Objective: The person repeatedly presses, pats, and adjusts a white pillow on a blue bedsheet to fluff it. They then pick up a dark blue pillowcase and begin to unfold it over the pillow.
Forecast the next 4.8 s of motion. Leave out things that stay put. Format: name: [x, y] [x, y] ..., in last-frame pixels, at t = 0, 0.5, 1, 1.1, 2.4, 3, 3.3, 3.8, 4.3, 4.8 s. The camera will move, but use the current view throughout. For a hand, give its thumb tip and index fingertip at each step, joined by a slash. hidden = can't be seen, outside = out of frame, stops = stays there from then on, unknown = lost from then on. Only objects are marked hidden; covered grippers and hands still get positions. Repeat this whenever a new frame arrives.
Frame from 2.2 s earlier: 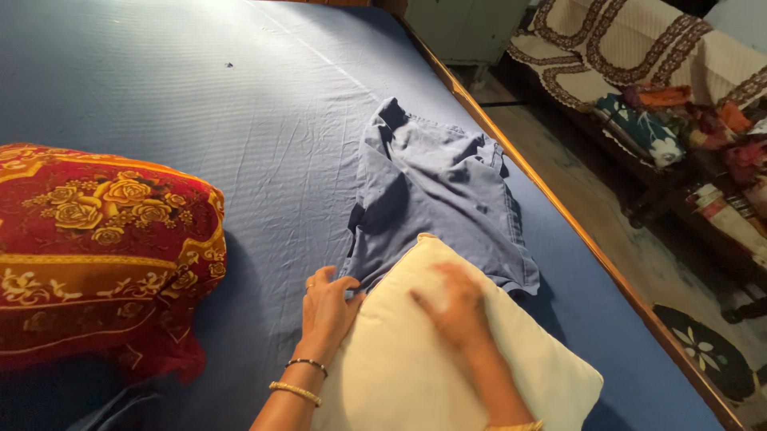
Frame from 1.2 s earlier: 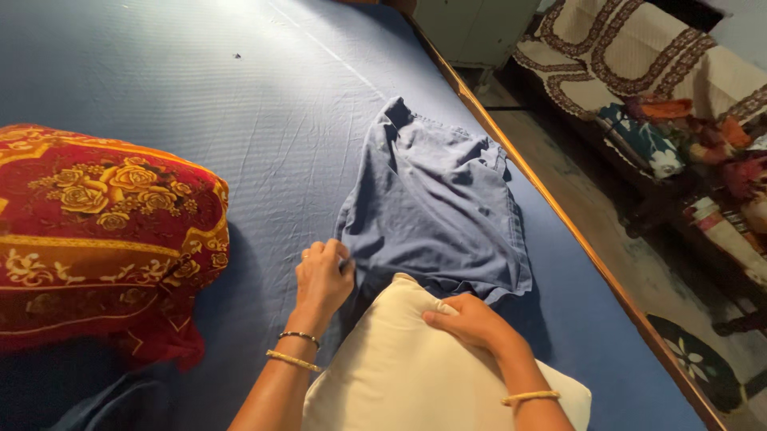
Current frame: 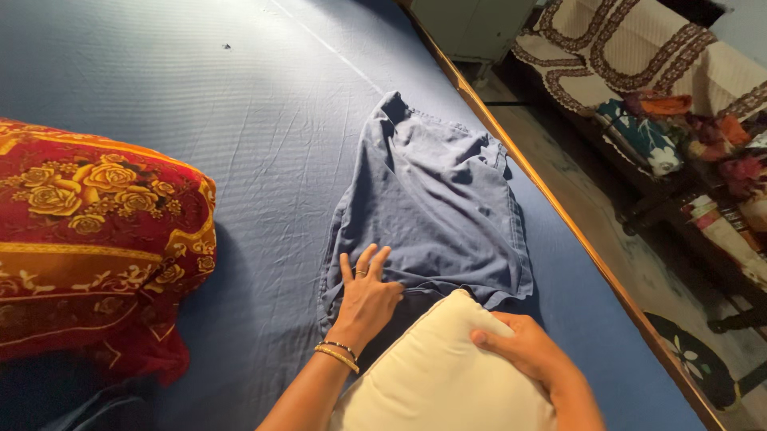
white pillow: [441, 381] [434, 381] [426, 335] [426, 335] [426, 335] [426, 335] [426, 335] [448, 379] [466, 368] [440, 360]
dark blue pillowcase: [429, 215] [435, 214] [442, 201] [443, 201] [538, 1] [416, 182] [389, 199] stops
left hand: [401, 299]/[403, 288] [389, 292]/[387, 292] [386, 283]/[394, 238] [387, 279]/[396, 234] outside [291, 246]/[296, 236] [328, 281]/[320, 239] [336, 268]/[337, 223] [341, 286]/[357, 252] [352, 271]/[355, 288]
right hand: [471, 336]/[470, 331] [454, 321]/[449, 328] [449, 277]/[467, 266] [436, 279]/[465, 250] outside [499, 276]/[491, 266] [457, 291]/[512, 277] [506, 332]/[496, 348] [573, 295]/[542, 311] [516, 297]/[520, 299]

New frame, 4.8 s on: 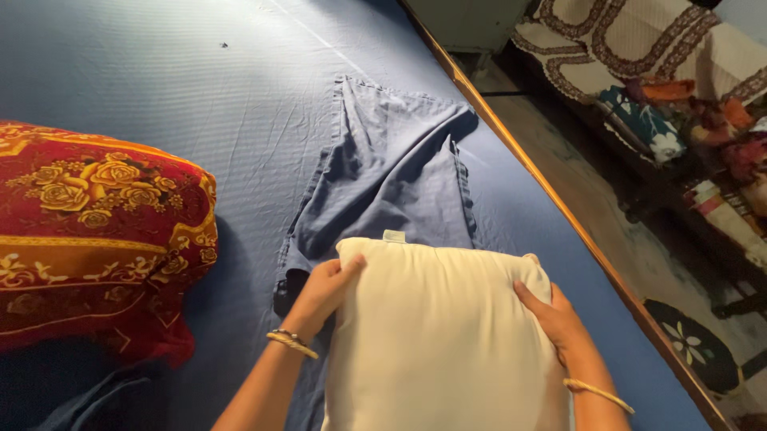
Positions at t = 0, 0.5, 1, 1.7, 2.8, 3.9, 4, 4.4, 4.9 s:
white pillow: [446, 345] [401, 341] [396, 325] [394, 328] [420, 322] [432, 315] [432, 313] [432, 313] [427, 317]
dark blue pillowcase: [386, 182] [386, 182] [406, 176] [400, 181] [413, 166] [392, 173] [391, 170] [402, 166] [407, 173]
left hand: [360, 261]/[363, 278] [360, 279]/[361, 264] [386, 269]/[384, 264] [409, 270]/[411, 270] [362, 209]/[363, 203] [323, 248]/[318, 239] [329, 249]/[326, 238] [340, 252]/[337, 239] [408, 223]/[413, 211]
right hand: [520, 283]/[525, 286] [476, 305]/[460, 293] [457, 310]/[440, 298] [430, 299]/[432, 279] [500, 276]/[514, 264] [368, 277]/[373, 234] [377, 268]/[384, 229] [356, 262]/[364, 236] [502, 278]/[512, 296]

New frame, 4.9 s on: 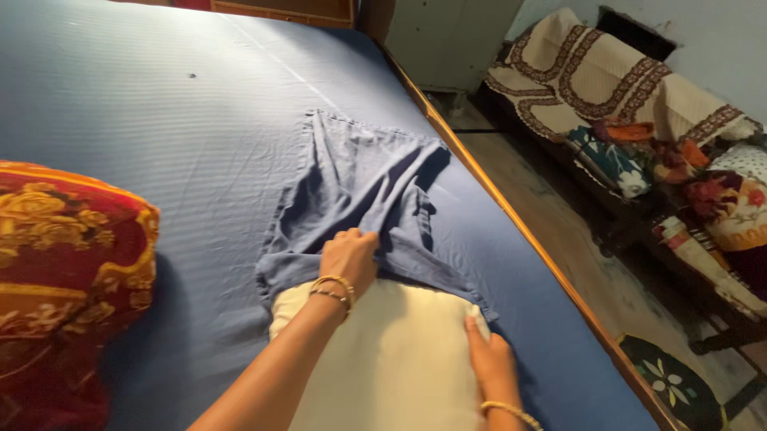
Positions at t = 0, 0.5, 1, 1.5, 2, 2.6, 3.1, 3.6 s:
white pillow: [389, 365] [361, 352] [341, 365] [358, 386] [384, 377] [395, 369] [400, 374] [386, 383]
dark blue pillowcase: [362, 210] [376, 211] [376, 217] [365, 206] [374, 212] [356, 205] stops
left hand: [369, 261]/[374, 247] [493, 283]/[490, 279] [489, 310]/[491, 307] [266, 277]/[253, 264] [294, 312]/[299, 300] [286, 303]/[292, 306] [294, 314]/[297, 317] [310, 309]/[304, 276]
right hand: [471, 318]/[482, 337] [455, 316]/[465, 301] [447, 313]/[455, 302] [460, 311]/[478, 296] [280, 363]/[319, 288] [301, 343]/[300, 309] [337, 304]/[342, 293] [338, 359]/[359, 308]

